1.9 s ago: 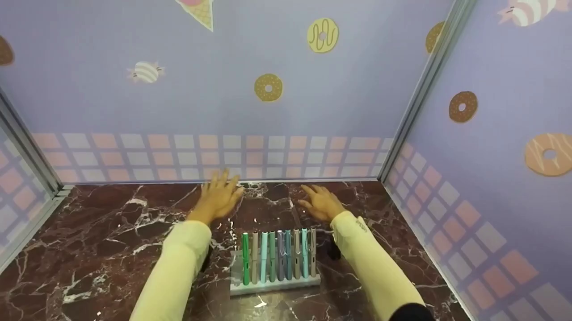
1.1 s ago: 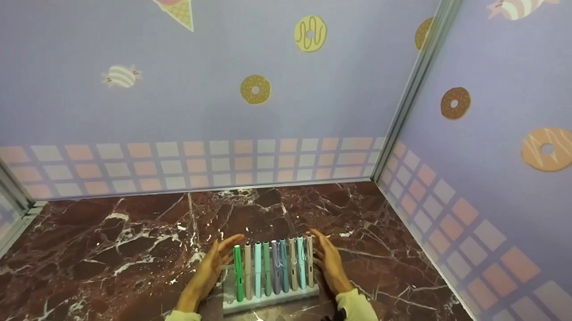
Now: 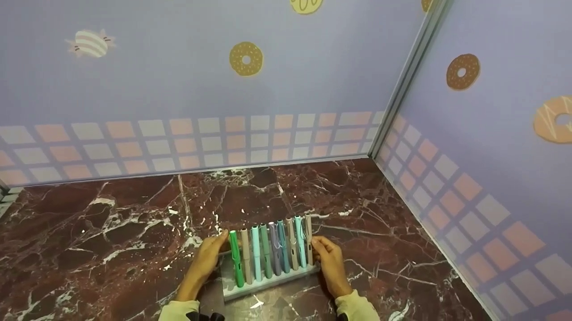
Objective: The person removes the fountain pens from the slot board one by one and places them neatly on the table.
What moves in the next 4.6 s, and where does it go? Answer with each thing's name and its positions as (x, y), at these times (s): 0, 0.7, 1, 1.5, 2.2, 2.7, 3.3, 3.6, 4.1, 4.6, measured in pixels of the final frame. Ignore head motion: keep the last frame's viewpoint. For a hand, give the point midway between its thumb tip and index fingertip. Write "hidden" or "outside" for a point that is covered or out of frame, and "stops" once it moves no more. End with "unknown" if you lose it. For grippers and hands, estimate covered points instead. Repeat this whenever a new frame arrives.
beige fountain pen: (309, 240) (309, 240) (309, 240) (309, 240) (309, 240) (309, 239) (309, 241) (310, 240) (323, 237) (338, 237)
right hand: (307, 238) (307, 237) (307, 237) (306, 237) (302, 240) (301, 240) (301, 240) (303, 240) (314, 234) (329, 232)

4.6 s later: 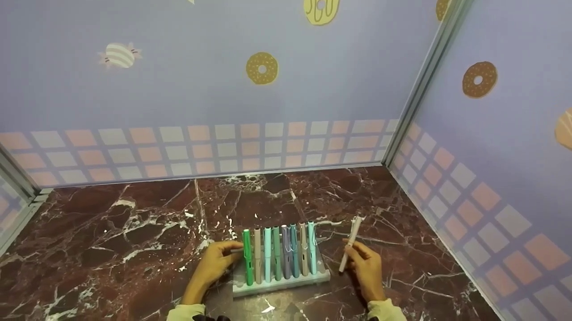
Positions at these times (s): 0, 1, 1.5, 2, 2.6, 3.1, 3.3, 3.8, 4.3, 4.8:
beige fountain pen: (350, 244) (357, 253) (343, 272) (299, 297) outside outside outside outside stops
right hand: (341, 239) (351, 248) (337, 269) (293, 293) (236, 320) outside outside outside (263, 296) (311, 256)

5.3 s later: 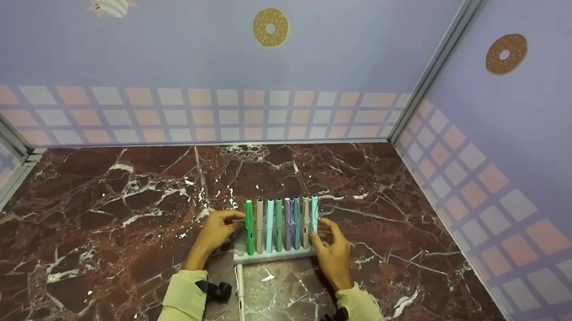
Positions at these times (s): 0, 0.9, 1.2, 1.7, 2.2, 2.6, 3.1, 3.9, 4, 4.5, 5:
light blue fountain pen: (315, 221) (315, 221) (315, 221) (318, 222) (336, 218) (358, 218) (357, 220) (350, 237) (349, 238) (328, 244) (267, 257)
right hand: (312, 223) (311, 224) (312, 224) (314, 223) (331, 220) (352, 218) (352, 220) (345, 237) (344, 237) (323, 244) (264, 256)

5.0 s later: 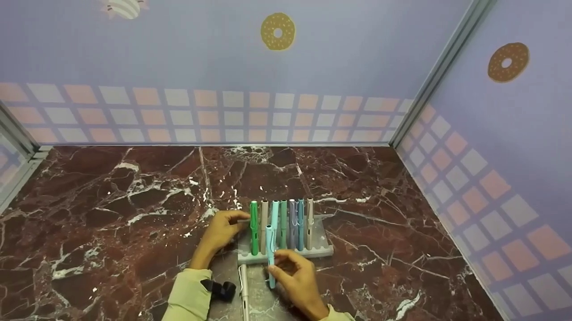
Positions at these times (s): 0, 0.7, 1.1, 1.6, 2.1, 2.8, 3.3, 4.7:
light blue fountain pen: (271, 258) (272, 287) (267, 291) (265, 293) (258, 296) (254, 297) stops
right hand: (268, 257) (269, 288) (265, 293) (264, 296) (260, 300) (255, 304) (267, 279) (306, 227)

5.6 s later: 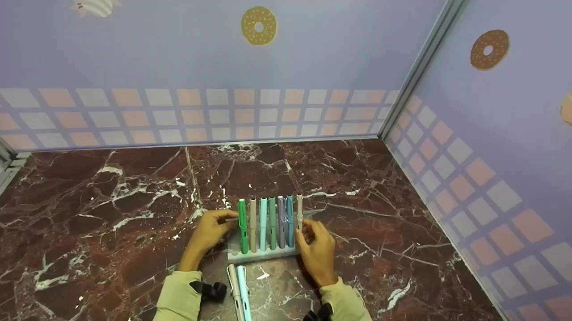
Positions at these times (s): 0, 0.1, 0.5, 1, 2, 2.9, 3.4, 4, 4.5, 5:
beige fountain pen: (299, 220) (299, 220) (301, 220) (309, 220) (315, 218) (324, 216) (332, 216) (334, 220) (331, 233) (328, 233)
right hand: (296, 222) (296, 222) (298, 222) (303, 219) (310, 217) (319, 215) (327, 214) (329, 219) (327, 232) (323, 234)

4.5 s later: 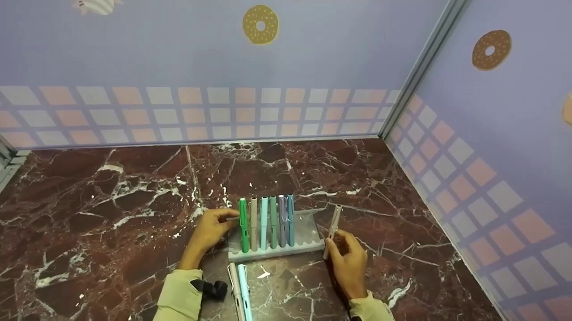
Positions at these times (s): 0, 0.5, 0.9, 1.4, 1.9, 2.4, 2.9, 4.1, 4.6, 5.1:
beige fountain pen: (332, 233) (329, 233) (314, 242) (295, 255) (275, 268) (260, 276) (258, 286) (254, 293) stops
right hand: (328, 232) (324, 233) (308, 241) (289, 253) (270, 266) (255, 274) (255, 284) (256, 293) (257, 282) (270, 253)

